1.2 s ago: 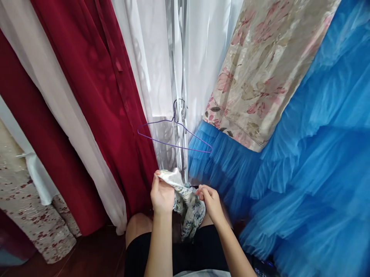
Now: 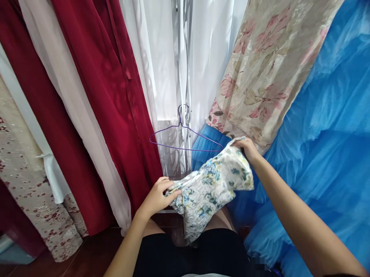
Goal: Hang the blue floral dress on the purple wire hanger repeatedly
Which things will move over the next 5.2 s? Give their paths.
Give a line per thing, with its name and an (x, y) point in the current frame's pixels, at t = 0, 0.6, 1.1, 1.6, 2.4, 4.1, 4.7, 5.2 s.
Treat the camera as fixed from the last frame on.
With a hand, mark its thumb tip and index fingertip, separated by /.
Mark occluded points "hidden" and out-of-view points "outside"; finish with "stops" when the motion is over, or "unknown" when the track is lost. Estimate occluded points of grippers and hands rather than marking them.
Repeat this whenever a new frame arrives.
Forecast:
blue floral dress: (208, 189) (193, 183) (187, 175) (181, 177) hidden (196, 174) (185, 178) (189, 181)
purple wire hanger: (184, 135) (184, 135) (184, 135) (184, 135) hidden (206, 123) (185, 124) (188, 134)
left hand: (181, 192)/(176, 194) (160, 171)/(158, 174) (145, 137)/(149, 136) (149, 137)/(145, 138) unknown
right hand: (233, 144)/(234, 147) (204, 140)/(202, 140) (205, 138)/(201, 138) (221, 142)/(214, 145) (204, 146)/(204, 137) (246, 138)/(245, 144) (230, 132)/(227, 139) (201, 192)/(199, 197)

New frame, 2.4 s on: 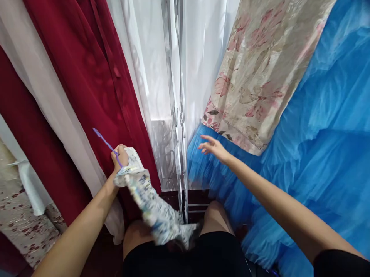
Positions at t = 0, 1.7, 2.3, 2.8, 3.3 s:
blue floral dress: hidden (191, 177) (180, 181) (183, 185) (183, 191)
purple wire hanger: hidden (199, 123) (175, 125) (179, 135) (179, 135)
right hand: (199, 146)/(199, 137) (243, 137)/(241, 144) (226, 132)/(223, 139) (196, 196)/(194, 201) (192, 193)/(197, 203)

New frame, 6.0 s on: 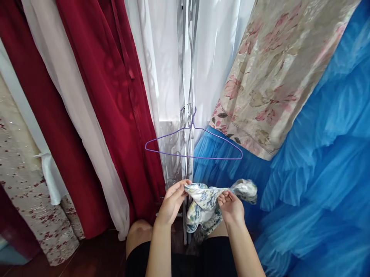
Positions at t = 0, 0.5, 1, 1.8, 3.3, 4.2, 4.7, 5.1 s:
blue floral dress: (209, 204) (192, 232) (205, 206) (182, 188) (187, 184) hidden hidden hidden
purple wire hanger: (193, 138) (193, 138) (193, 138) (193, 138) (193, 138) hidden hidden (186, 132)
left hand: (183, 186)/(187, 186) (196, 196)/(200, 195) (172, 200)/(171, 203) (166, 142)/(166, 135) (145, 143)/(146, 148) unknown
right hand: (227, 188)/(229, 192) (194, 215)/(188, 216) (218, 176)/(223, 181) (201, 165)/(197, 161) (226, 146)/(220, 148) outside/(211, 235) outside/(190, 276) (206, 232)/(197, 230)

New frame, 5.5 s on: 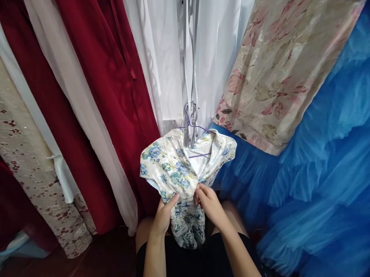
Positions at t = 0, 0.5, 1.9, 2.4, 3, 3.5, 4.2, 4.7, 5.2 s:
blue floral dress: (185, 181) (192, 182) (188, 175) (193, 182) (196, 204) (200, 210) (222, 227) (239, 230) (207, 174)
left hand: (178, 194)/(175, 182) (183, 193)/(178, 186) (179, 131)/(182, 132) (159, 175)/(159, 178) (163, 180)/(165, 181) (198, 187)/(201, 192) (215, 215)/(215, 211) (200, 223)/(193, 222) (195, 167)/(186, 167)
right hand: (194, 189)/(196, 198) (199, 193)/(200, 205) (195, 159)/(198, 168) (207, 180)/(204, 187) (223, 181)/(220, 188) (194, 216)/(192, 202) (222, 204)/(221, 207) (273, 211)/(272, 203) (219, 133)/(220, 134)

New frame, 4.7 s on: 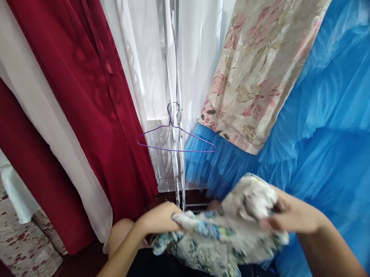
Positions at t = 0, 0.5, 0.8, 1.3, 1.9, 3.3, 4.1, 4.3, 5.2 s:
blue floral dress: (223, 235) (191, 178) (183, 183) (179, 172) (181, 180) (185, 174) (181, 189) (181, 189) (186, 185)
purple wire hanger: (174, 135) (174, 135) (174, 135) (174, 135) (174, 135) (194, 115) (182, 138) stops
left hand: (185, 231)/(177, 230) (176, 172)/(168, 173) (153, 174)/(148, 176) (134, 139)/(134, 133) (148, 137)/(153, 133) unknown
right hand: (253, 213)/(253, 204) (204, 135)/(204, 135) (197, 137)/(199, 141) (202, 130)/(203, 136) (214, 125)/(215, 130) (215, 147)/(219, 128) (213, 163)/(222, 142) (202, 186)/(206, 187) (193, 206)/(197, 212)

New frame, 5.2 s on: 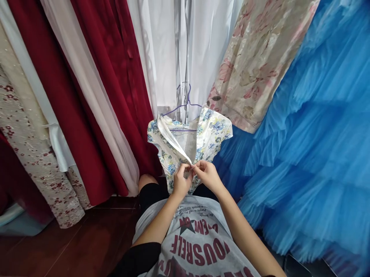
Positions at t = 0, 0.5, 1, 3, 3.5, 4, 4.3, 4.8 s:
blue floral dress: (188, 150) (183, 145) (187, 152) (202, 151) (210, 154) (207, 174) (199, 172) (183, 158)
left hand: (193, 170)/(193, 169) (193, 178)/(197, 178) (187, 123)/(189, 118) (204, 132)/(200, 136) (198, 144)/(202, 128) (205, 167)/(203, 164) (180, 163)/(176, 163) (159, 139)/(153, 146)
right hand: (192, 164)/(195, 170) (198, 114)/(198, 116) (198, 108)/(196, 108) (190, 149)/(191, 145) (205, 138)/(205, 142) (207, 168)/(203, 171) (206, 160)/(206, 161) (198, 132)/(199, 126)

